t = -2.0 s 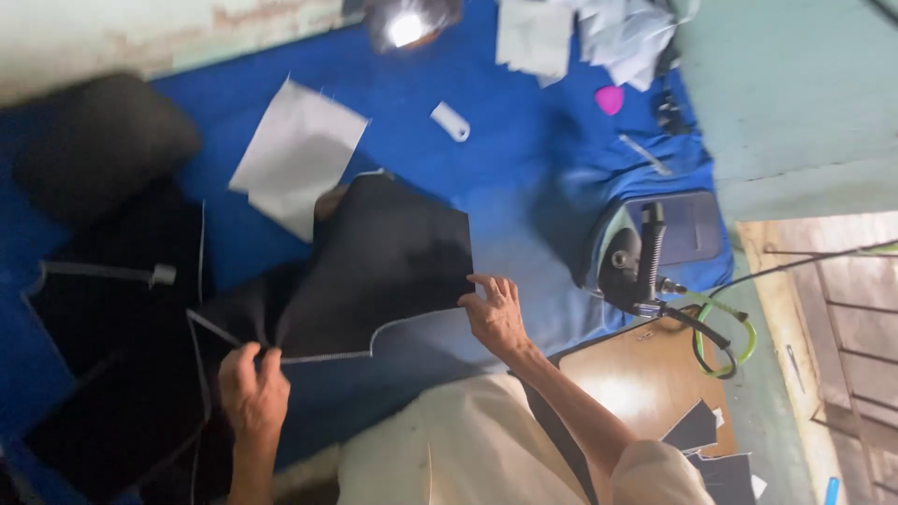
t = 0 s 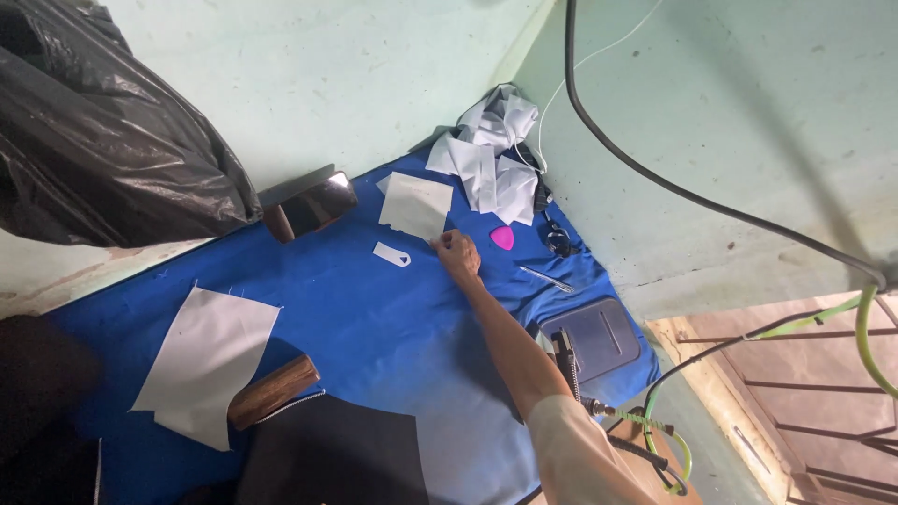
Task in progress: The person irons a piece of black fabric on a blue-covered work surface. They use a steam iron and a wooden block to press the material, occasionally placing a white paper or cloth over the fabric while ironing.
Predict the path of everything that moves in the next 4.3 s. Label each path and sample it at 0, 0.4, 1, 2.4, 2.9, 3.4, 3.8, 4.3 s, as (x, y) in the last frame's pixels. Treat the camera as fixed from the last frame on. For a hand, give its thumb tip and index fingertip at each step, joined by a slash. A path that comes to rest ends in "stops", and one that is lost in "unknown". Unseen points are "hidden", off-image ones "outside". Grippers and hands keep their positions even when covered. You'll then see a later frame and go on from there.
white interfacing strip: (439, 244) (409, 284) (381, 474) (431, 503) outside outside outside outside
right hand: (432, 241)/(443, 237) (425, 303)/(419, 312) (450, 483)/(446, 490) outside/(442, 500) outside outside outside outside

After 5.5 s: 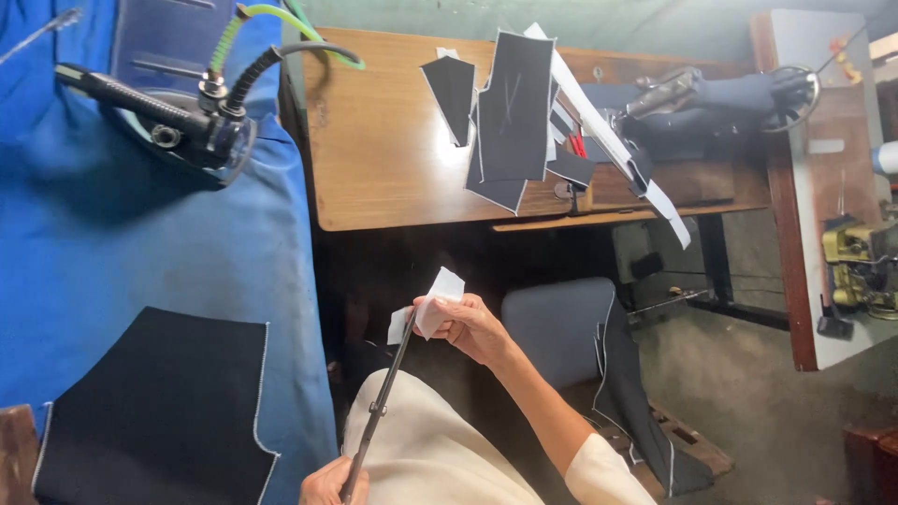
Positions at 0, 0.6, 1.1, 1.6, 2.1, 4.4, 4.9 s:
white interfacing strip: (434, 303) (401, 295) (317, 333) (345, 320) (352, 288) (213, 456) (218, 459)
large tailor's scissors: (377, 408) (324, 454) (331, 457) (335, 434) (347, 421) hidden hidden
left hand: (346, 478)/(344, 496) outside (347, 504)/outside (344, 491)/outside (363, 462)/(360, 469) outside (227, 478)/(241, 469)
right hand: (438, 302)/(416, 308) (394, 298)/(374, 293) (316, 338)/(297, 337) (345, 318)/(326, 320) (357, 282)/(341, 272) (219, 496)/(199, 485) (226, 462)/(200, 453)

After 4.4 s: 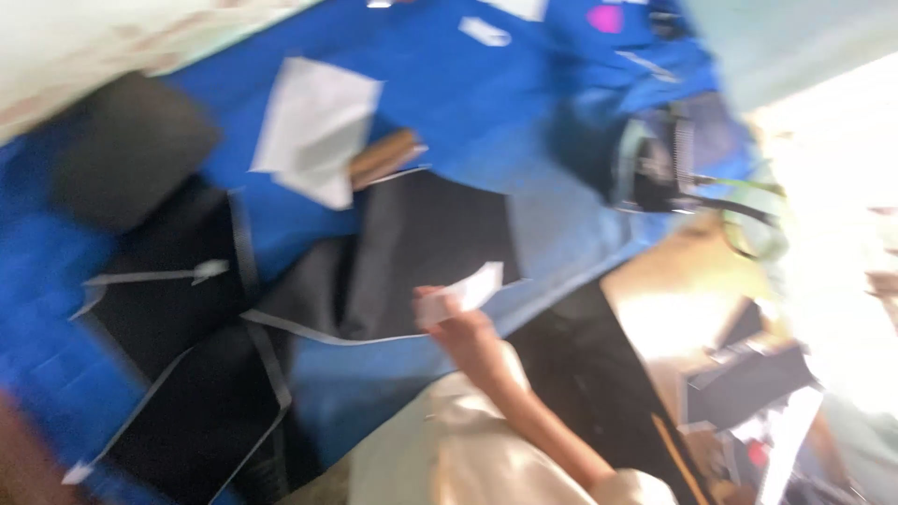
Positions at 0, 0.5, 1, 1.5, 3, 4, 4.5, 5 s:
white interfacing strip: (463, 295) (448, 296) (380, 354) (356, 390) hidden (448, 366) (381, 364) (393, 339)
steam iron: (654, 166) (654, 166) (656, 167) (505, 246) (491, 211) (442, 231) (477, 279) (497, 235)
left hand: (152, 423)/(172, 431) (431, 309)/(430, 313) (365, 378)/(362, 385) (343, 420)/(341, 429) (517, 372)/(513, 381) (425, 363)/(423, 374) (374, 365)/(376, 375) (398, 341)/(398, 349)
right hand: (443, 314)/(426, 292) (478, 309)/(449, 282) (653, 126)/(655, 151) (498, 277)/(509, 256) (472, 228)/(496, 217) (433, 273)/(455, 244) (464, 324)/(487, 302) (458, 237)/(485, 237)

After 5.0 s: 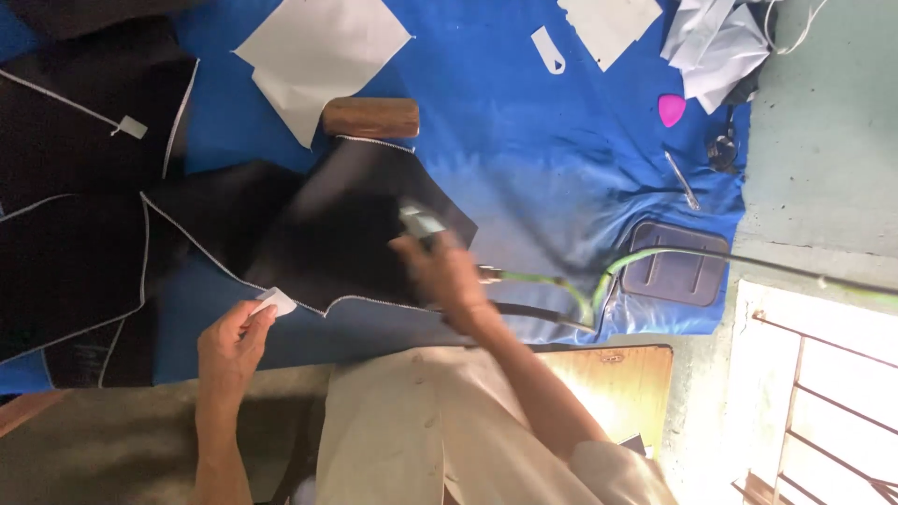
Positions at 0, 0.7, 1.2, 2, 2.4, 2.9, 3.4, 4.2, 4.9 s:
white interfacing strip: (274, 303) (432, 321) (416, 292) (409, 296) stops
steam iron: (438, 260) (592, 231) (592, 231) (592, 231) (592, 231) (592, 231) (592, 231) (593, 232) (517, 330)
left hand: (275, 309)/(274, 315) (388, 306)/(381, 312) (379, 290)/(372, 300) (362, 290)/(354, 290) (429, 331)/(435, 312) (417, 330)/(416, 303) stops
right hand: (392, 243)/(425, 254) (427, 322)/(423, 310) (447, 290)/(454, 287) (447, 299)/(456, 296) (443, 296)/(458, 293) (442, 298)/(456, 295) (441, 297)/(457, 295) (603, 200)/(630, 220) (498, 337)/(519, 325)

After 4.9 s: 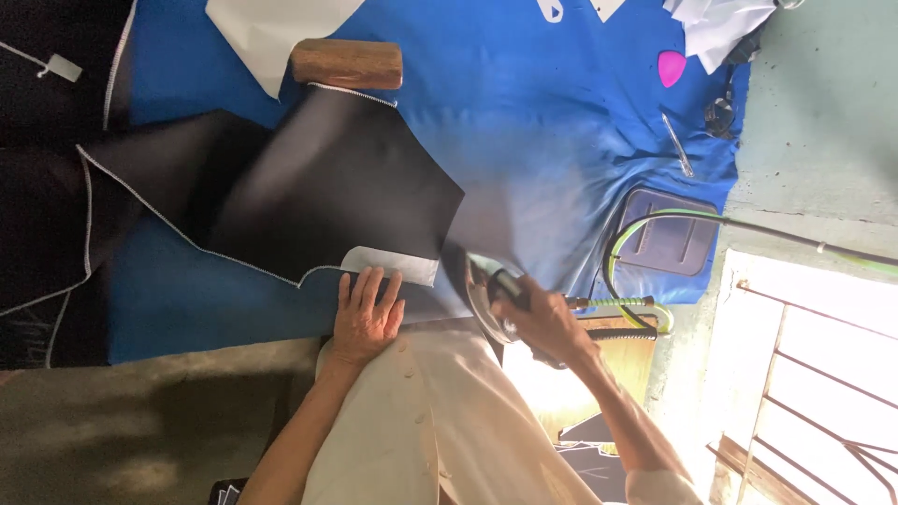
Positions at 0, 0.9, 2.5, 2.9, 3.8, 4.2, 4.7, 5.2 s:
steam iron: (505, 302) (472, 288) (591, 315) (597, 298) (401, 268) (372, 257) stops
white pressing cloth: (276, 31) (276, 31) (520, 199) (496, 259) (398, 224) stops
wooden block: (347, 63) (347, 63) (347, 63) (347, 63) (347, 63) (347, 63) (366, 52) (342, 34)
left hand: (401, 303)/(400, 276) (350, 290)/(353, 269) (531, 224)/(540, 226) (450, 259)/(465, 245) (285, 285)/(288, 260) (243, 153)/(242, 120) (372, 81)/(387, 21) (297, 64)/(284, 18)
right hand: (487, 308)/(507, 297) (442, 326)/(471, 307) (598, 288)/(597, 318) (599, 280)/(604, 296) (363, 309)/(399, 286) (319, 302)/(365, 282) (325, 302)/(366, 283) (349, 301)/(365, 281)

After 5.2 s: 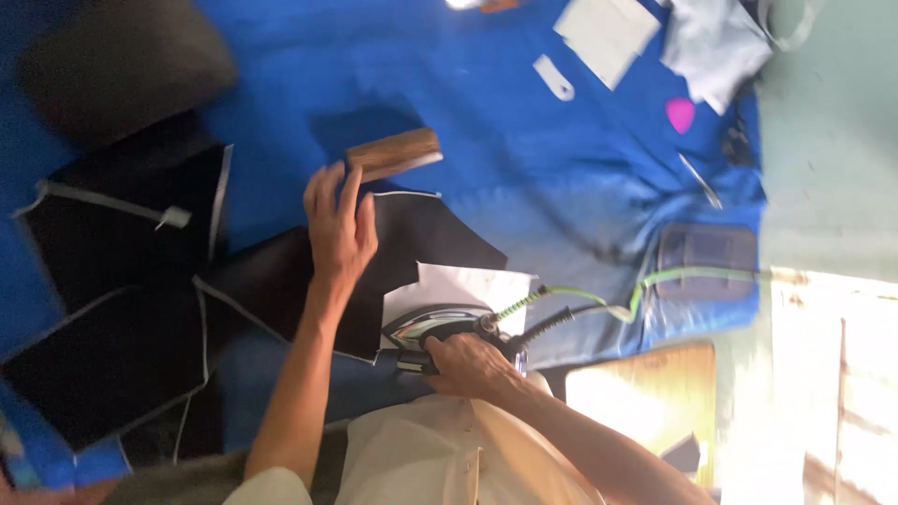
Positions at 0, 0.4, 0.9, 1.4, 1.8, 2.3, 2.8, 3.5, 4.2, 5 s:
wooden block: (393, 154) (393, 154) (393, 154) (393, 154) (393, 154) (404, 155) (300, 173) stops
left hand: (371, 198)/(360, 168) (280, 385)/(271, 368) (218, 327)/(211, 314) (297, 321)/(293, 305) (344, 255)/(345, 233) (408, 176)/(415, 135) (318, 187)/(295, 145) stops

